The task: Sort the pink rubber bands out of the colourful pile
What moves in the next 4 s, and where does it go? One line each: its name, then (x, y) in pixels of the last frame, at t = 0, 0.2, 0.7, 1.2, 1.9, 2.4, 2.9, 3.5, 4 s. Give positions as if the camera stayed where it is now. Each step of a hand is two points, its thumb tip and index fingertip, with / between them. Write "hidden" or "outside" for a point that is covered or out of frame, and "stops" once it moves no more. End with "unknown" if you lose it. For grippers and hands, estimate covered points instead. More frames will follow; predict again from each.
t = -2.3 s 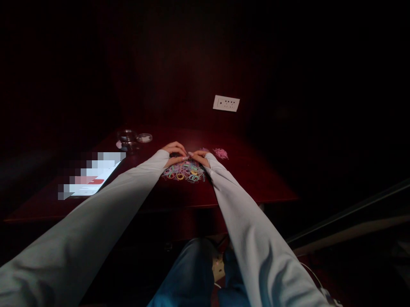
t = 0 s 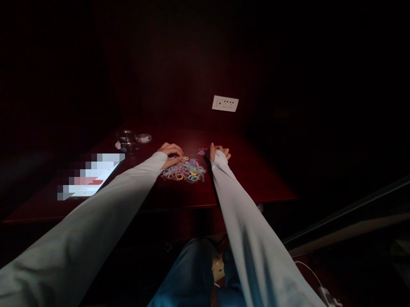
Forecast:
left hand: (182, 157)/(181, 160) (182, 158)/(181, 159) (182, 157)/(181, 159) (182, 156)/(178, 159) (174, 164)/(173, 156) (181, 166)/(174, 155) (177, 167)/(174, 152) (188, 172)/(195, 171) (184, 163)/(186, 164)
right hand: (211, 143)/(207, 151) (210, 143)/(204, 152) (211, 143)/(205, 151) (212, 143)/(205, 153) (211, 159)/(208, 161) (196, 154)/(189, 157) (204, 157)/(195, 161) (209, 168)/(202, 171) (205, 170)/(196, 168)

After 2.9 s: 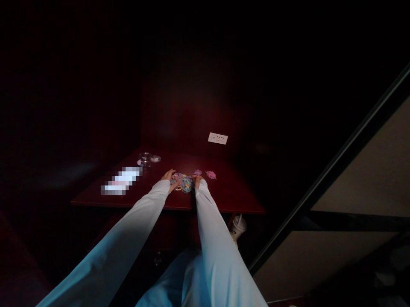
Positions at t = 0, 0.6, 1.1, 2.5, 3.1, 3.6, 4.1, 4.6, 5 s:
left hand: (177, 181)/(176, 170) (185, 186)/(190, 186) (183, 179)/(184, 180) (173, 171)/(172, 169) (175, 175)/(176, 173) (176, 175)/(177, 174) (183, 179)/(181, 178) stops
right hand: (198, 176)/(191, 178) (200, 184)/(195, 186) (198, 185)/(191, 184) (182, 185)/(182, 183) (180, 184)/(182, 184) (181, 182)/(181, 184) (185, 178)/(186, 179) stops

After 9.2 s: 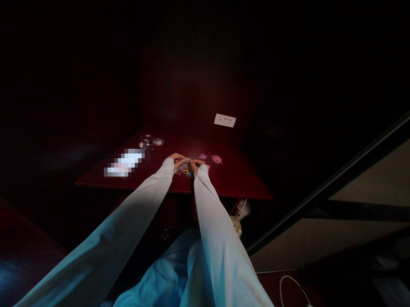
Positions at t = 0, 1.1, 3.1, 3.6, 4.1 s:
purple rubber band: (188, 160) (207, 156) hidden hidden hidden
right hand: (189, 160)/(189, 162) (210, 156)/(210, 158) (212, 160)/(207, 160) (203, 163)/(198, 170) (191, 165)/(190, 163)

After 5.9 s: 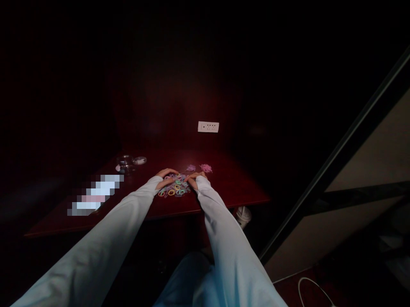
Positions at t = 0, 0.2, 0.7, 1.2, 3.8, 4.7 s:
purple rubber band: (186, 177) (185, 177) (196, 173) (192, 170) hidden hidden
right hand: (188, 177)/(184, 182) (187, 177)/(183, 180) (198, 175)/(198, 173) (194, 175)/(194, 172) (181, 179)/(184, 180) (185, 175)/(186, 176)

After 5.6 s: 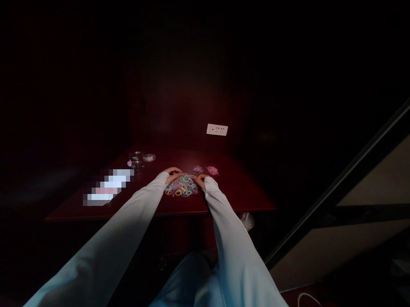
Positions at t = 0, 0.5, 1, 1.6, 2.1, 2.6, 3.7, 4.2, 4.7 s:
purple rubber band: (194, 177) (195, 178) (197, 177) (200, 170) hidden hidden hidden hidden hidden
right hand: (194, 177)/(198, 183) (193, 178)/(196, 185) (195, 175)/(198, 183) (202, 170)/(201, 176) (203, 161)/(204, 169) (204, 172)/(202, 178) (191, 172)/(191, 173) (189, 172)/(191, 175) (194, 166)/(192, 173)

